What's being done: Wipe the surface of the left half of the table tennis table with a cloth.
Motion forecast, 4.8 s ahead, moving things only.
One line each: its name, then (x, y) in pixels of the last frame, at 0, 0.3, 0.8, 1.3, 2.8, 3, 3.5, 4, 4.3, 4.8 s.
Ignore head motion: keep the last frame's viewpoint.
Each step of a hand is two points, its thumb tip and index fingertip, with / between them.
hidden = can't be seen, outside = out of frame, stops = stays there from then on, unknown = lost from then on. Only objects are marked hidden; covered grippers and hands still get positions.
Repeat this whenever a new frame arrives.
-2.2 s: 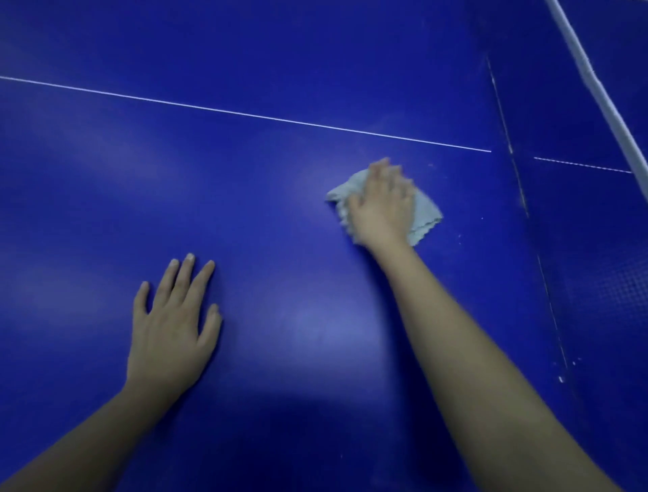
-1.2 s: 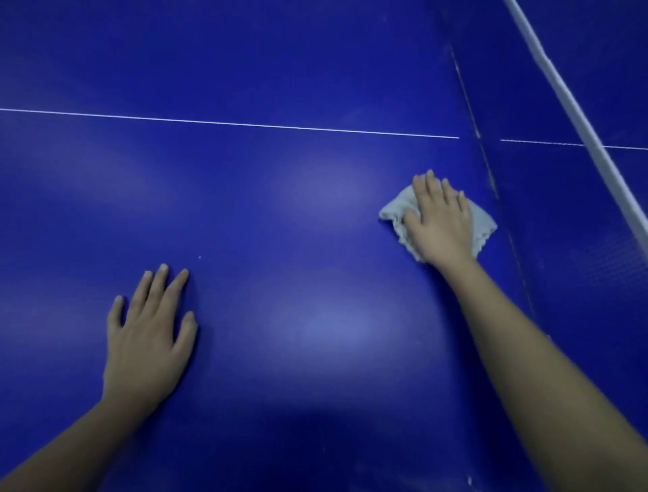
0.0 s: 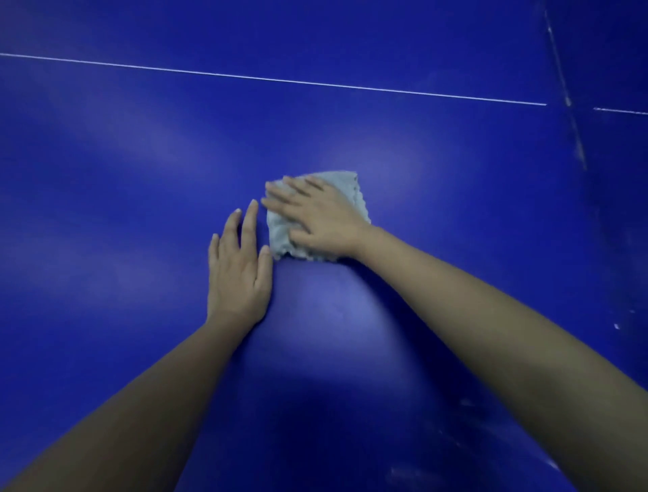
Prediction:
light blue cleaning cloth: (316, 215) (367, 409) (525, 431) outside outside outside outside (577, 376) (558, 257) (527, 142)
left hand: (263, 245)/(250, 203) (264, 244)/(253, 205) (264, 327)/(275, 286) (120, 426)/(156, 373) (248, 442)/(267, 401) (324, 418)/(339, 387) (361, 313)/(369, 285) (370, 320)/(368, 283) stops
right hand: (290, 227)/(265, 196) (350, 442)/(307, 397) (487, 405)/(488, 347) outside outside (448, 468)/(473, 416) outside (546, 353)/(562, 313) (531, 242)/(543, 211) (503, 128)/(508, 108)

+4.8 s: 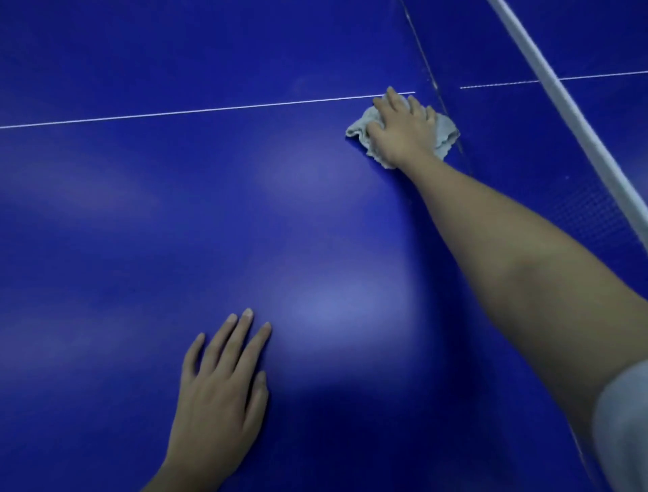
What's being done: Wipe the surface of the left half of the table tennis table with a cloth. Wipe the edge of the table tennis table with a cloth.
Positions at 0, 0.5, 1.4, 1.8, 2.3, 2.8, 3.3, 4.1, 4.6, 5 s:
light blue cleaning cloth: (403, 132) (410, 357) (383, 122) (377, 357) (485, 483) outside outside hidden hidden hidden
left hand: (260, 369)/(265, 328) (261, 366)/(264, 324) (261, 375)/(272, 327) (260, 366)/(264, 326) (260, 369)/(262, 321) outside/(243, 452) outside unknown
right hand: (376, 124)/(379, 101) (371, 357)/(370, 305) (351, 116)/(345, 98) (346, 391)/(312, 347) (436, 466)/(434, 397) outside outside unknown

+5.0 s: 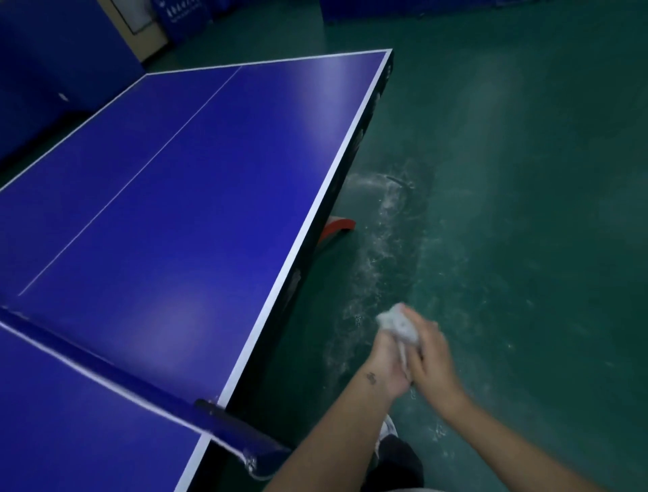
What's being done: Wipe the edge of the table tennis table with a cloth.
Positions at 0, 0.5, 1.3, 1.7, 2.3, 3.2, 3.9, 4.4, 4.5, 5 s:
light blue cleaning cloth: (399, 329) (379, 316) (312, 238) (282, 278) (332, 177) (343, 154) (332, 172) (346, 116) (337, 133) (339, 84)
left hand: (406, 322)/(415, 325) (325, 285)/(338, 302) (263, 274)/(264, 254) (284, 220)/(287, 207) (304, 163)/(304, 152) (302, 163)/(304, 154) (302, 164)/(305, 156) (304, 161)/(305, 160) (304, 155)/(305, 156) (295, 137)/(292, 133)
right hand: (403, 332)/(390, 308) (384, 300)/(386, 297) (306, 232)/(324, 226) (279, 269)/(302, 252) (338, 166)/(335, 164) (338, 137)/(358, 145) (323, 163)/(349, 159) (328, 123)/(341, 99) (314, 143)/(319, 121) (319, 87)/(328, 82)

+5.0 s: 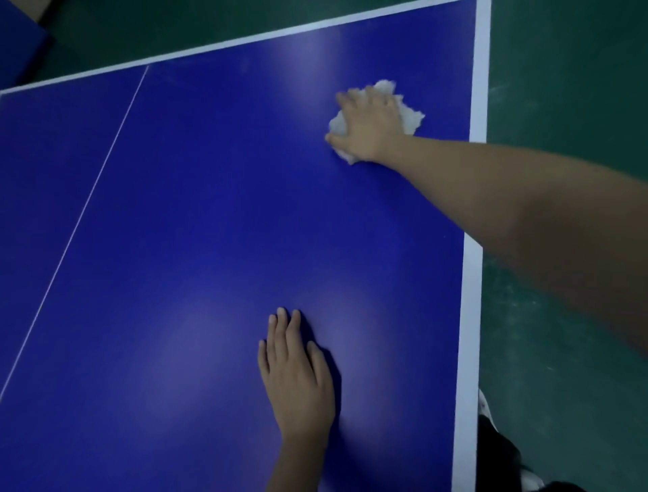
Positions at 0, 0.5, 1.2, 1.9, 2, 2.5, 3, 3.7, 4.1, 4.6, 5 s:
light blue cleaning cloth: (374, 122) (457, 192) (467, 306) (486, 206) (480, 153) (475, 77) (478, 32) (357, 31) (441, 21) (375, 18) (258, 44)
left hand: (306, 344)/(295, 313) (306, 345)/(292, 313) (334, 309)/(317, 283) (394, 87)/(381, 74) (388, 74)/(373, 65) (385, 71)/(371, 65) (391, 65)/(373, 64) (394, 66)/(373, 65) (393, 69)/(373, 64) (379, 61)/(351, 73) (330, 48)/(302, 65)
right hand: (329, 142)/(345, 114) (421, 215)/(416, 171) (443, 285)/(489, 251) (455, 201)/(508, 172) (451, 141)/(505, 115) (461, 53)/(495, 56) (464, 11)/outside (342, 24)/(336, 29) (421, 26)/(404, 37) (383, 41)/(346, 37) (255, 58)/(229, 49)

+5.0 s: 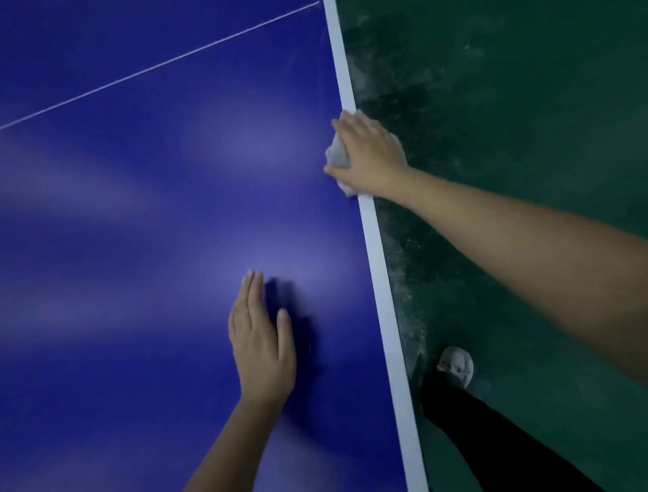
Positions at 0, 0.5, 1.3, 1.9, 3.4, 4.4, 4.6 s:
light blue cleaning cloth: (362, 154) (403, 389) (346, 459) (375, 411) (349, 117) (321, 109) (310, 97)
left hand: (278, 307)/(259, 272) (238, 270)/(231, 245) (239, 280)/(229, 251) (239, 282)/(229, 254) (289, 169)/(274, 146) (295, 170)/(279, 158) (295, 169)/(278, 156)
right hand: (324, 169)/(336, 120) (370, 383)/(395, 316) outside/(312, 479) (335, 464)/(322, 389) (332, 104)/(341, 101) (296, 143)/(282, 111) (280, 119)/(272, 94)

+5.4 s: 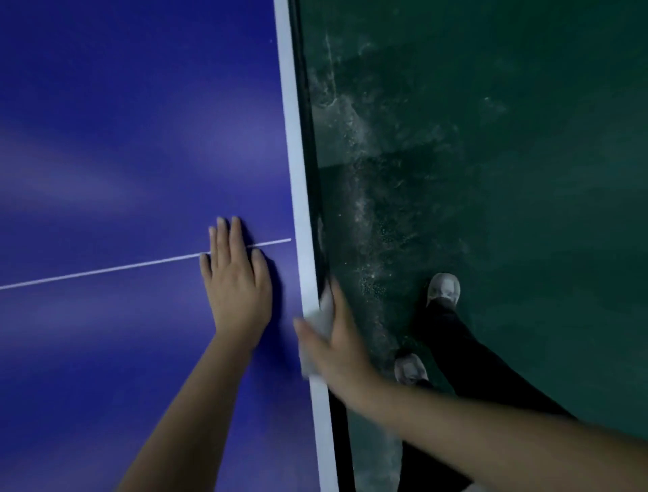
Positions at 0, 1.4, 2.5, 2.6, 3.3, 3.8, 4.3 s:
light blue cleaning cloth: (317, 335) (287, 34) outside (289, 32) outside outside outside
left hand: (251, 249)/(232, 219) (237, 61)/(219, 34) (239, 64)/(219, 35) (239, 62)/(220, 35) (241, 52)/(220, 33) (246, 50)/(231, 37) outside
right hand: (291, 315)/(328, 267) (271, 16)/(285, 17) outside (267, 14)/(288, 3) outside outside outside

